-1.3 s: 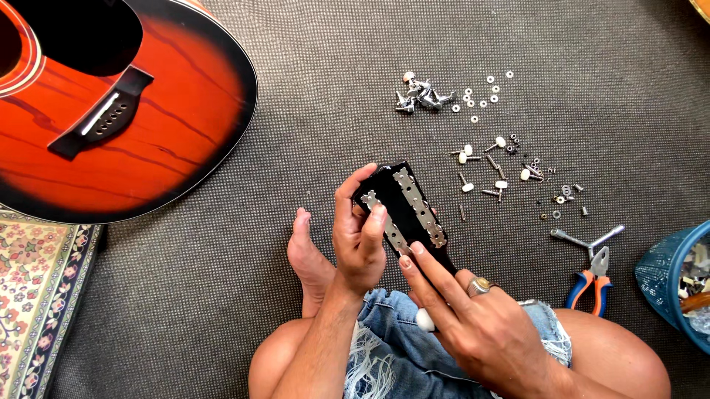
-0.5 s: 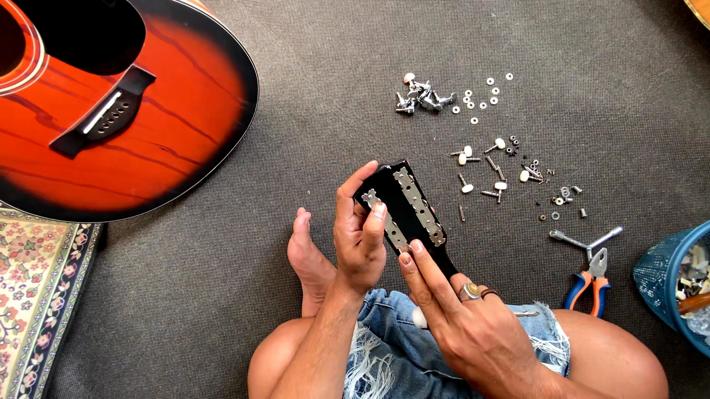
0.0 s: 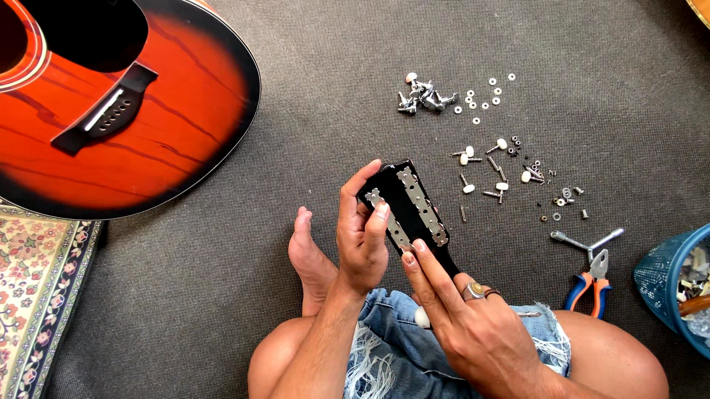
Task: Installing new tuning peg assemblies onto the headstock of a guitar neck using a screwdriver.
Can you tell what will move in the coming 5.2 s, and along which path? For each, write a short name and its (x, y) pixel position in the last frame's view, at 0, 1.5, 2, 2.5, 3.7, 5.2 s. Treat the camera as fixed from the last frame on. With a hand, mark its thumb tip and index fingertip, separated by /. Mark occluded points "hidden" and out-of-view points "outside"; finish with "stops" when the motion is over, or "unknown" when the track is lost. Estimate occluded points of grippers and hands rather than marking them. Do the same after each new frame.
right hand: (439, 297)/(411, 256) (425, 302)/(414, 262) (427, 299)/(414, 260) (422, 301)/(414, 260) stops

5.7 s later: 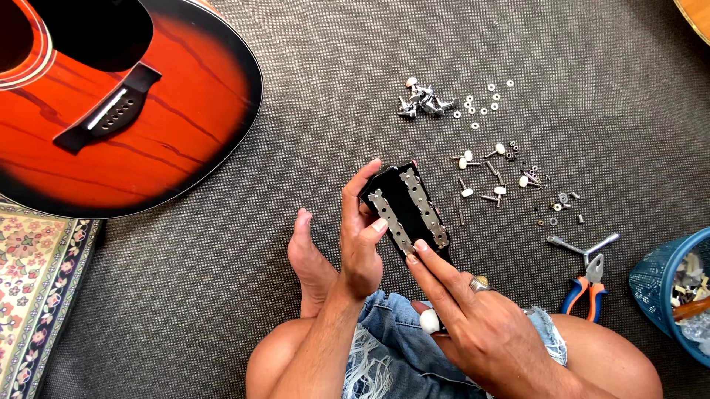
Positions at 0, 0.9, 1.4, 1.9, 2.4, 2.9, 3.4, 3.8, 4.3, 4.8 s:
stars-and-stripes screwdriver: (430, 321) (573, 325) (502, 293) (488, 289) (469, 301) (462, 301) (472, 303) (475, 298) stops
right hand: (423, 307)/(412, 260) (560, 334)/(548, 257) (487, 298)/(505, 270) (475, 304)/(496, 265) (465, 323)/(477, 277) (464, 325)/(462, 280) (456, 336)/(483, 271) (481, 320)/(487, 274) (471, 326)/(489, 269) (494, 311)/(479, 262)

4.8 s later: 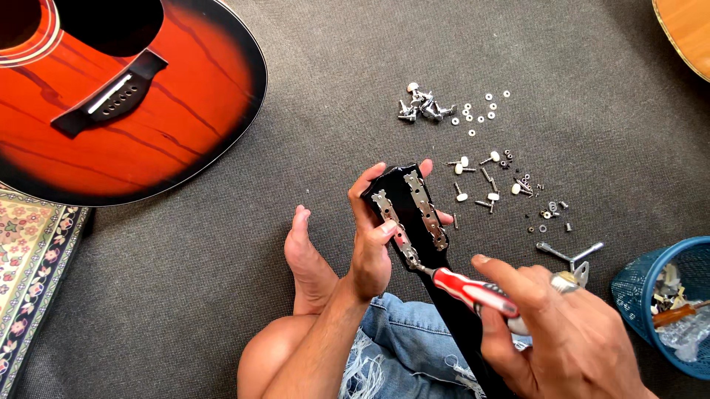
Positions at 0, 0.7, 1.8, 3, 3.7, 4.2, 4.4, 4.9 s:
black guitar neck with headstock: (419, 236) (418, 235) (406, 234) (405, 237) (403, 235) (407, 240) (402, 235) (409, 234)
stars-and-stripes screwdriver: (474, 295) (467, 295) (449, 212) (398, 226) (378, 202) (386, 196) (382, 204) (390, 187)
left hand: (398, 223)/(390, 174) (393, 215)/(387, 174) (379, 211)/(374, 175) (377, 209)/(373, 171) (375, 209)/(370, 172) (370, 210)/(368, 170) (376, 208)/(370, 170) (378, 209)/(372, 170)
right hand: (494, 309)/(482, 261) (476, 325)/(474, 264) (461, 223)/(467, 189) (403, 256)/(405, 207) (371, 222)/(364, 177) (360, 218)/(401, 185) (388, 229)/(361, 181) (365, 215)/(396, 167)

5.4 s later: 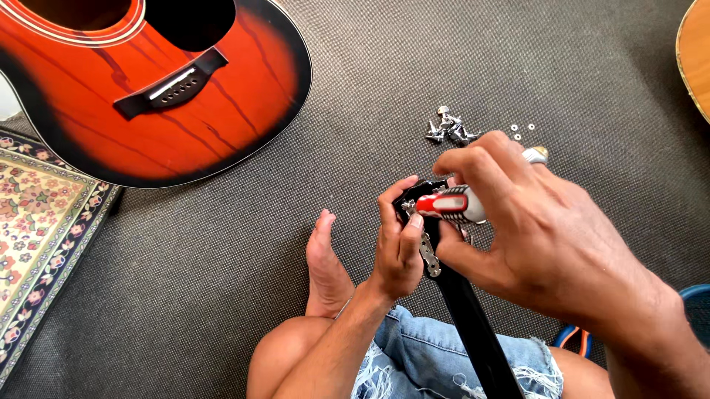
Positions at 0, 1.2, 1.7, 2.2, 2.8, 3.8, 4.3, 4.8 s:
black guitar neck with headstock: (436, 241) (439, 249) (442, 242) (460, 246) (461, 244) (464, 235) (464, 236) (458, 235)
stars-and-stripes screwdriver: (448, 205) (440, 207) (486, 202) (493, 268) (523, 297) (475, 282) stops
metal tuner mounting plate: (425, 241) (425, 245) (425, 239) (438, 239) (438, 237) (443, 226) (440, 227) (436, 228)
left hand: (414, 216)/(412, 182) (414, 214)/(410, 181) (417, 215)/(416, 181) (432, 221)/(430, 183) (432, 214)/(429, 179) (427, 212)/(437, 170) (435, 219)/(438, 166) (426, 217)/(427, 176)
right hand: (442, 231)/(443, 176) (416, 208)/(428, 210) (450, 192)/(457, 191) (485, 274)/(488, 271) (480, 283)/(493, 262) (447, 255)/(455, 257) (445, 257)/(453, 256) (439, 261)/(455, 256)

